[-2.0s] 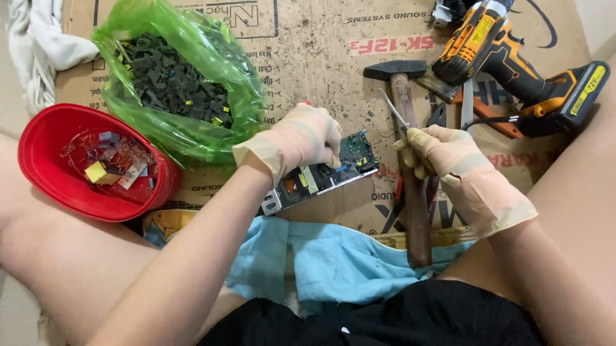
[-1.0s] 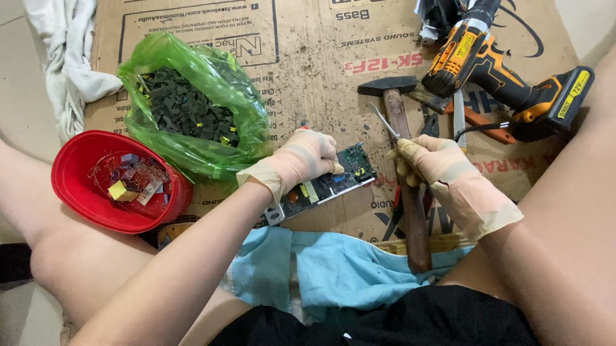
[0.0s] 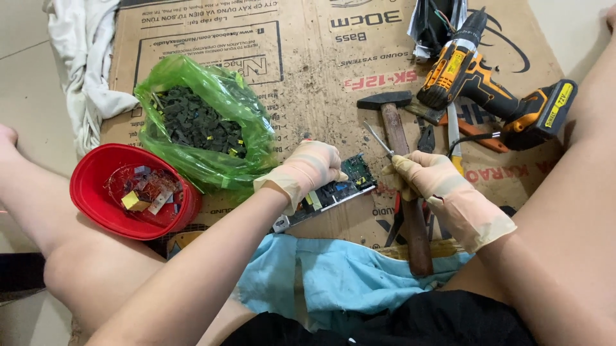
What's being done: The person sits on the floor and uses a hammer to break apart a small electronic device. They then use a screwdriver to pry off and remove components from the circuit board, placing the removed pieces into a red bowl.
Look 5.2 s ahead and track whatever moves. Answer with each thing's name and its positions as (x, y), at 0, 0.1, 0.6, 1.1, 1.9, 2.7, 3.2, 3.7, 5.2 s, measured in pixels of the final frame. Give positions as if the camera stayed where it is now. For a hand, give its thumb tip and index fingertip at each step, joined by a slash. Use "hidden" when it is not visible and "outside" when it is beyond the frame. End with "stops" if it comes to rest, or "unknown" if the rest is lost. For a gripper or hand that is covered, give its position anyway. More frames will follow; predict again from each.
flat screwdriver with amber handle: (392, 154) (392, 154) (385, 181) (366, 200) (344, 202) (352, 187) (351, 193) (350, 199) (352, 208)
left hand: (337, 175)/(338, 175) (338, 176)/(337, 175) (320, 178)/(327, 165) (342, 215)/(315, 172) (341, 214)/(322, 179) (340, 215)/(321, 180) (334, 210)/(317, 182) (339, 184)/(339, 165) (267, 164)/(265, 155)
right hand: (391, 161)/(393, 168) (392, 162)/(393, 168) (394, 188)/(391, 187) (371, 209)/(377, 203) (346, 209)/(364, 209) (375, 188)/(376, 179) (349, 231)/(357, 240) (361, 232)/(367, 237) (347, 214)/(365, 218)

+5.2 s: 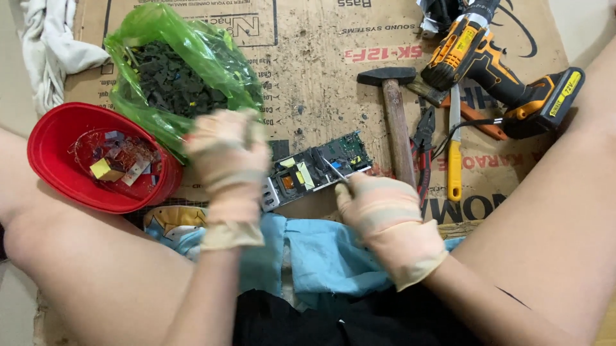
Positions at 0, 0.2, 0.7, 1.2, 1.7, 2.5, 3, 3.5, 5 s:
flat screwdriver with amber handle: (345, 180) (370, 161) (353, 142) (334, 137) (352, 153) (346, 162) (341, 173) (342, 167) (334, 169)
green circuit board in metal frame: (314, 171) (314, 165) (313, 163) (307, 166) (312, 166) (308, 164) (306, 163) (301, 160) (304, 158)
dark gray potting fragment: hidden hidden hidden hidden hidden (314, 163) (312, 153) (306, 146) (293, 135)
left hand: (256, 128)/(253, 118) (331, 184)/(300, 134) (335, 186)/(306, 139) (328, 188)/(305, 143) (330, 189)/(308, 144) (328, 188)/(307, 141) (329, 186)/(303, 142) (316, 148)/(297, 128) (300, 130)/(291, 134)
right hand: (340, 185)/(355, 191) (374, 168)/(380, 172) (355, 132)/(366, 130) (355, 92)/(372, 93) (359, 157)/(357, 153) (354, 167)/(356, 165) (337, 181)/(354, 178) (338, 174)/(351, 170) (337, 185)/(344, 181)

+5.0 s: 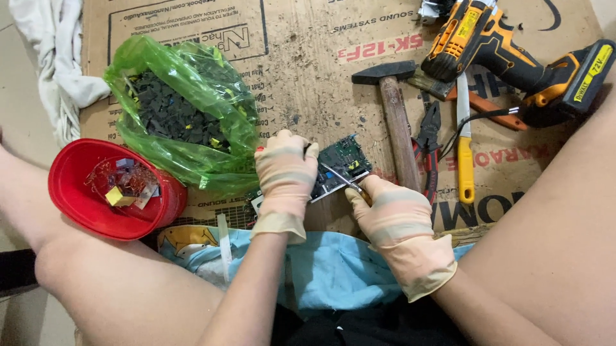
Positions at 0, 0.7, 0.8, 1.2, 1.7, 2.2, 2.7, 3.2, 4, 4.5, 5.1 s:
flat screwdriver with amber handle: (350, 185) (353, 185) (351, 183) (353, 185) (352, 181) (380, 154) (386, 161) (368, 150) (365, 159) (360, 172) (342, 176)
green circuit board in metal frame: (317, 177) (308, 183) (308, 183) (308, 183) (308, 183) (313, 182) (310, 182) (304, 189) (310, 185) stops
left hand: (314, 144)/(305, 148) (189, 122)/(158, 110) (224, 118)/(208, 103) (287, 135)/(275, 134) (192, 143)/(178, 120) (336, 210)/(295, 147) (320, 201)/(297, 155) (319, 206)/(295, 164) (323, 213)/(302, 165) stops
right hand: (355, 202)/(363, 196) (349, 199)/(360, 194) (351, 199)/(360, 193) (352, 198)/(361, 192) (353, 190)/(361, 185) (389, 162)/(392, 153) (402, 170)/(405, 163) (393, 139)/(383, 137) (381, 159)/(379, 153) (374, 183)/(377, 180) (364, 172)/(367, 178)

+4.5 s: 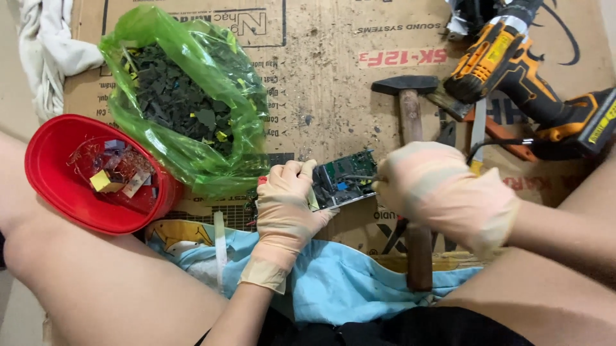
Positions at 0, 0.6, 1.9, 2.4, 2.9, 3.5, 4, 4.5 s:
flat screwdriver with amber handle: (372, 179) (354, 180) (384, 189) (369, 183) (379, 191) (367, 172) (401, 179) (386, 181)
green circuit board in metal frame: (321, 186) (321, 190) (323, 188) (322, 189) (322, 191) (326, 189) (335, 184) (323, 192)
left hand: (331, 218)/(312, 164) (333, 214)/(314, 165) (333, 216)/(314, 165) (333, 216)/(313, 166) (334, 216)/(313, 164) (341, 170)/(329, 153) (331, 134)/(331, 128) (235, 135)/(222, 109)
right hand: (386, 191)/(388, 188) (377, 179)/(379, 185) (401, 202)/(408, 205) (403, 204)/(398, 205) (392, 202)/(400, 208) (373, 186)/(385, 185) (404, 193)/(406, 184) (395, 196)/(391, 180)

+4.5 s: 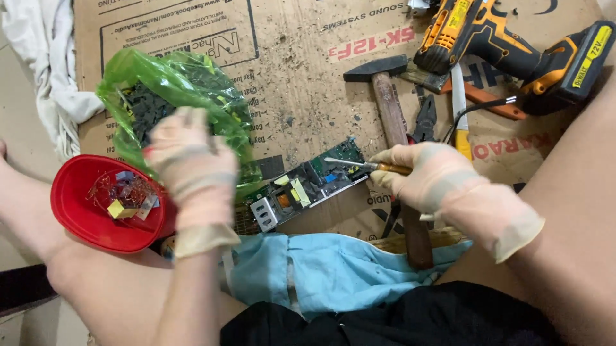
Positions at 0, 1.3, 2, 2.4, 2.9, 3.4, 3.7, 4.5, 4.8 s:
flat screwdriver with amber handle: (370, 166) (349, 178) (343, 183) (344, 185) (331, 174) (342, 175) (338, 179) (384, 150) (376, 154)
left hand: (220, 142)/(205, 119) (334, 192)/(313, 155) (333, 186)/(314, 155) (332, 184)/(314, 154) (333, 192)/(318, 156) (331, 185)/(313, 155) (331, 185)/(315, 155) (336, 190)/(307, 155) (336, 200)/(305, 156)
right hand: (379, 180)/(375, 164) (359, 204)/(367, 192) (346, 199)/(359, 197) (350, 198)/(362, 201) (331, 191)/(344, 194) (343, 191)/(355, 190) (340, 199)/(353, 195) (409, 159)/(394, 153) (399, 154)/(385, 149)

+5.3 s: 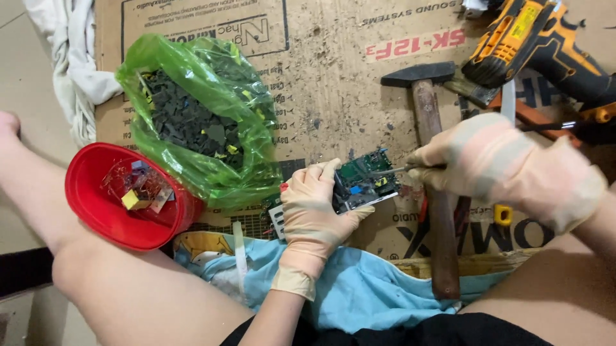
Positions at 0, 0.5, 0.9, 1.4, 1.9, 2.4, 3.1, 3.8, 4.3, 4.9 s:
flat screwdriver with amber handle: (406, 168) (390, 168) (390, 181) (395, 179) (401, 182) (389, 180) (403, 187) (393, 174) (398, 187) (388, 182)
right hand: (424, 172)/(419, 160) (402, 181)/(404, 173) (402, 187)/(399, 184) (403, 191)/(407, 185) (408, 200)/(410, 185) (397, 197)/(396, 175) (406, 205)/(410, 185) (396, 190)/(407, 188) (396, 203)/(410, 205) (384, 195)/(401, 199)

